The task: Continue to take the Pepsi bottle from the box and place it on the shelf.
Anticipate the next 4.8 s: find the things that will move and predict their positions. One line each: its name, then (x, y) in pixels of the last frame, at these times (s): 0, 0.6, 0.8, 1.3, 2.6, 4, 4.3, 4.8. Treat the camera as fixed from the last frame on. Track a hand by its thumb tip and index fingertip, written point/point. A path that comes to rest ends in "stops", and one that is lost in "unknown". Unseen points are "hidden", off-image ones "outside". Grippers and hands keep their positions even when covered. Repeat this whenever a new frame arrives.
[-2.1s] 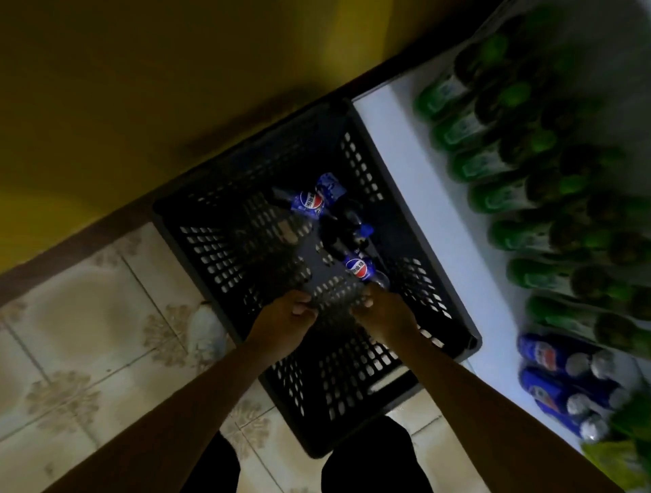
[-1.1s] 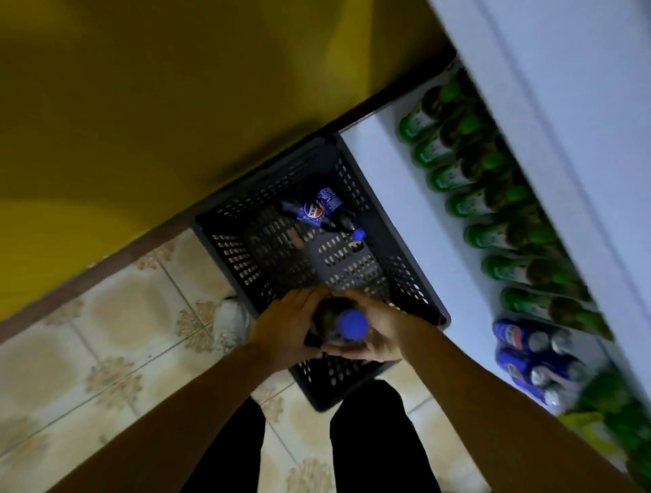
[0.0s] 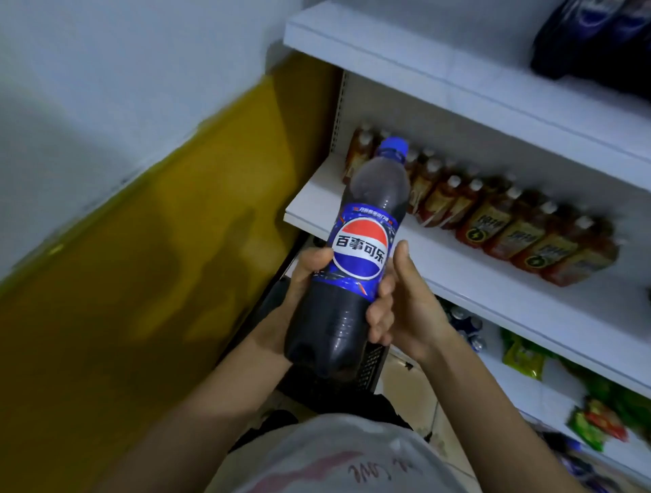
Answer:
Pepsi bottle with blue cap: (396, 248) (647, 133) outside outside outside hidden hidden hidden
right hand: (392, 248)/(372, 291) outside/(596, 127) outside outside (599, 69)/(626, 45) (351, 228)/(351, 208) (334, 284)/(338, 279) (321, 325)/(323, 333)

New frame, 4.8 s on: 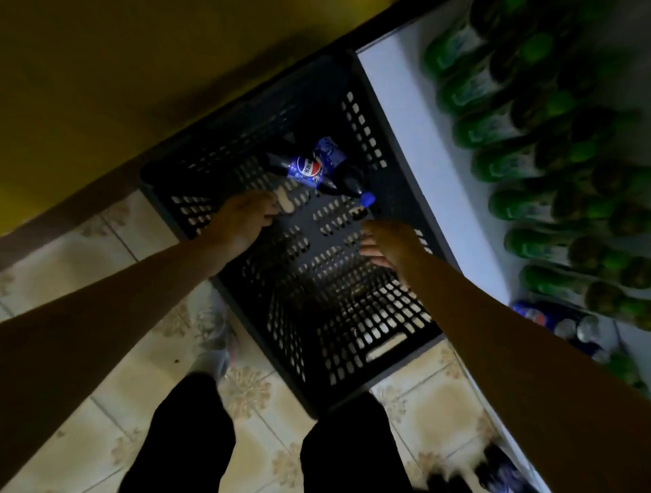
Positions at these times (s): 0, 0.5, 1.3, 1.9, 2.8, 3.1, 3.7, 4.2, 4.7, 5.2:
left hand: (265, 201)/(281, 201) (285, 231)/(295, 232) unknown
right hand: (361, 224)/(355, 236) (360, 184)/(351, 195) unknown

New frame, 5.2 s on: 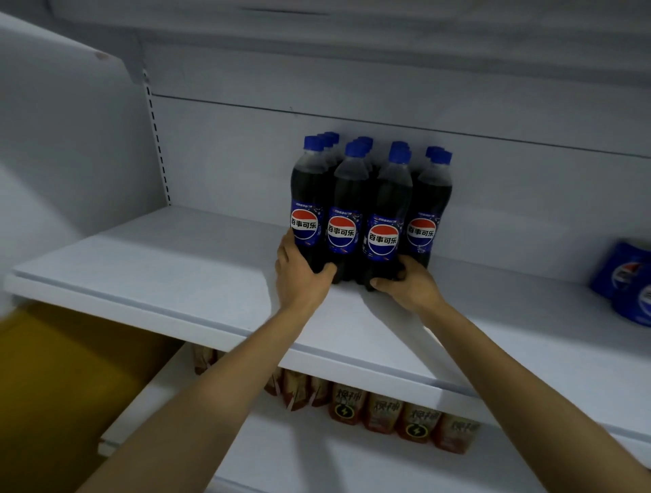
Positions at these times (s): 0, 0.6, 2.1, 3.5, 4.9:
Pepsi bottle with blue cap: hidden hidden outside outside (203, 304)
left hand: (333, 266)/(298, 228) (143, 317)/(72, 280) outside outside (195, 355)/(251, 352)
right hand: (371, 279)/(387, 256) (164, 375)/(194, 307) outside outside (149, 364)/(218, 287)

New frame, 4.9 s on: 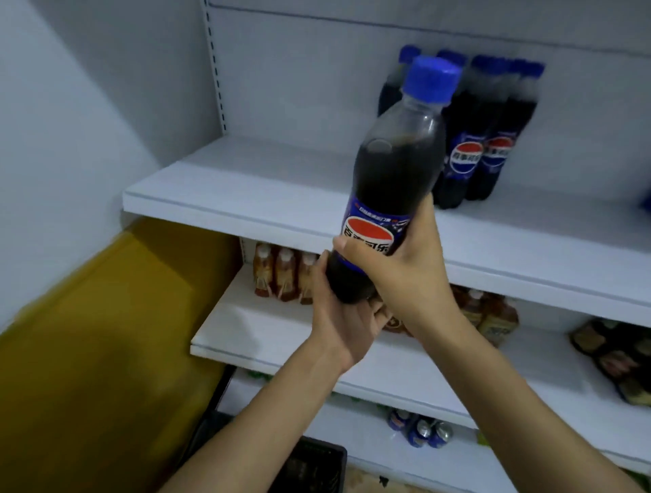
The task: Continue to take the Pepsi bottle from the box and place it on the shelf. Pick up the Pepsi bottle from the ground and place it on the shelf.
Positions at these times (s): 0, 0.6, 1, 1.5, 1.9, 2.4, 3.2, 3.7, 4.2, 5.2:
Pepsi bottle with blue cap: (386, 193) (523, 172) (513, 167) (502, 157) (499, 152) (498, 153) (487, 150) stops
left hand: (335, 250)/(378, 248) (506, 219)/(487, 207) (468, 202)/(442, 163) (426, 185)/(380, 158) (421, 185)/(382, 156) (417, 187)/(379, 159) (571, 488)/(506, 406) outside outside outside
right hand: (337, 243)/(385, 182) (495, 200)/(531, 155) (496, 182)/(524, 150) (473, 192)/(504, 165) (475, 189)/(504, 178) (475, 189)/(501, 179) outside outside unknown

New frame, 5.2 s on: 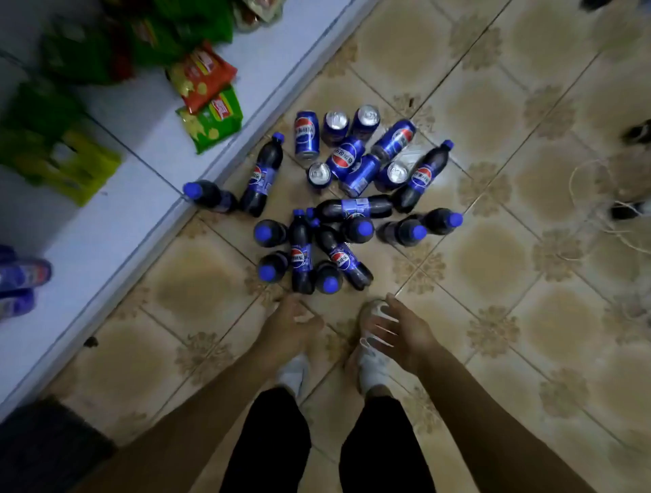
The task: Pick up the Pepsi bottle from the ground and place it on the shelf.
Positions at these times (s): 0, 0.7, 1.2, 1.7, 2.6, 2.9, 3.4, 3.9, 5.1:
left hand: (327, 328)/(313, 303) (338, 304)/(337, 262) unknown
right hand: (384, 299)/(377, 313) (354, 263)/(341, 286) (472, 145)/(375, 182) unknown

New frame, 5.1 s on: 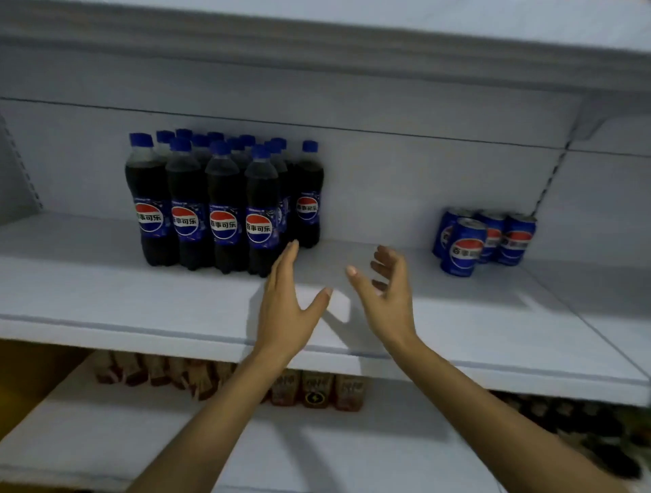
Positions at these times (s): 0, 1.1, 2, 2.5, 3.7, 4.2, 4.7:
Pepsi bottle with blue cap: hidden outside outside outside outside outside (392, 384)
left hand: (329, 285)/(294, 238) outside outside outside unknown
right hand: (349, 269)/(377, 244) outside outside outside unknown

